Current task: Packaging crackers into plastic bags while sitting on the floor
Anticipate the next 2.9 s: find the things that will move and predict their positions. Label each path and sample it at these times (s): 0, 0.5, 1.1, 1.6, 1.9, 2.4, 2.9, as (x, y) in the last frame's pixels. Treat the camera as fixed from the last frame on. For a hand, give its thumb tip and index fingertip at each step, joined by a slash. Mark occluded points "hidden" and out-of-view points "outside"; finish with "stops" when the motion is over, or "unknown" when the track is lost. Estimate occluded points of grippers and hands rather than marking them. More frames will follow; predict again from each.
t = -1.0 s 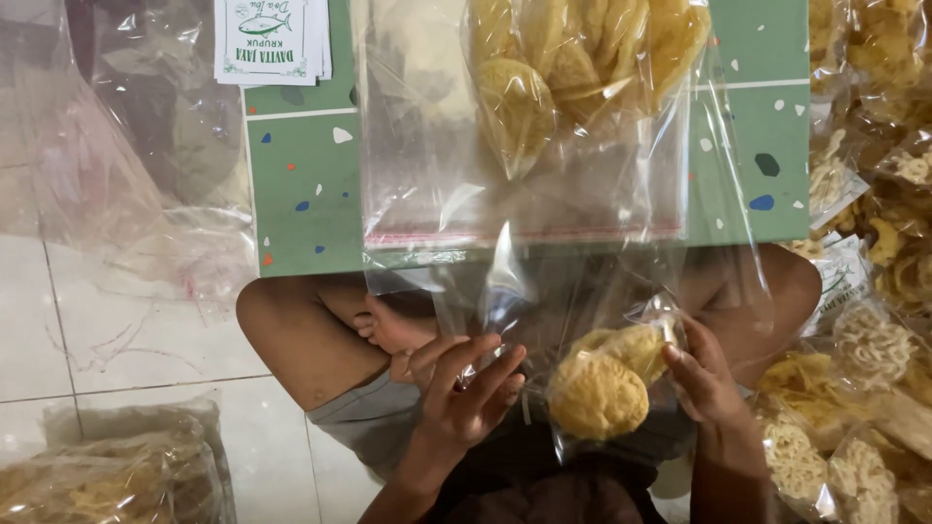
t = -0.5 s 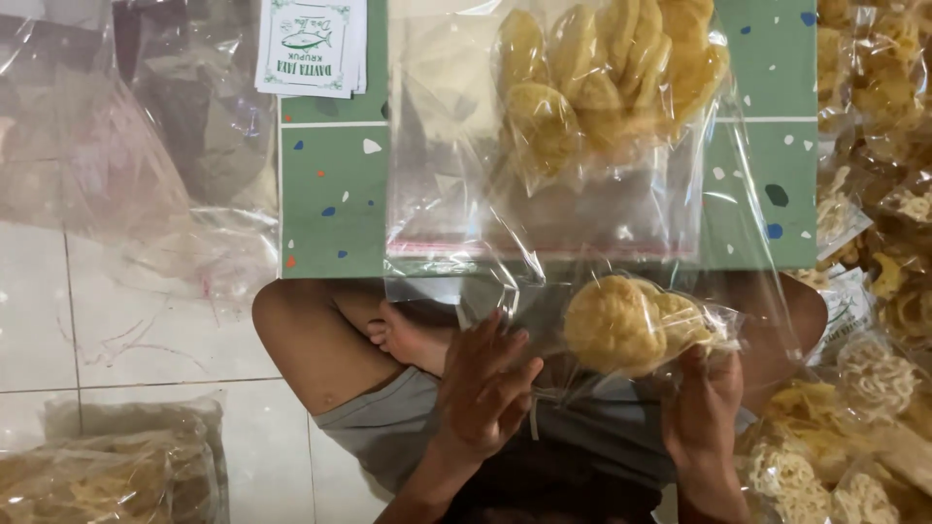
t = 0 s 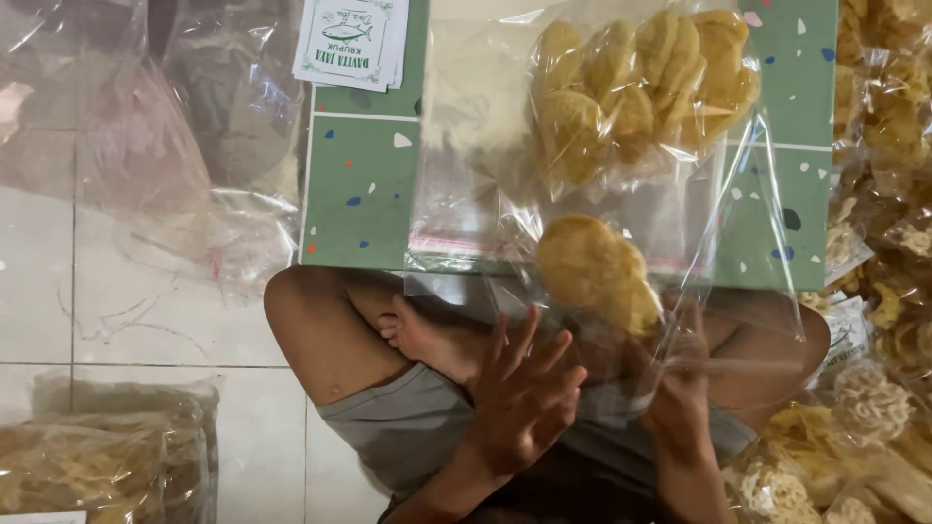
small packet of round yellow crackers: (597, 274) (573, 244) (533, 187) (499, 134) (504, 125) (510, 110) (508, 122)
large clear plastic bag of cracker packets: (635, 186) (623, 182) (624, 185) (630, 182) (629, 170) (630, 159) (625, 168)
left hand: (572, 392)/(581, 368) (562, 376)/(556, 341) (559, 378)/(564, 360) (592, 398)/(599, 380) (546, 356)/(538, 313) (503, 201)/(512, 220) (498, 205)/(498, 229)
right hand: (618, 330)/(653, 304) (618, 287)/(631, 260) (551, 283)/(575, 219) (540, 191)/(546, 150) (525, 202)/(559, 149) (517, 162)/(550, 149) (541, 225)/(572, 172)

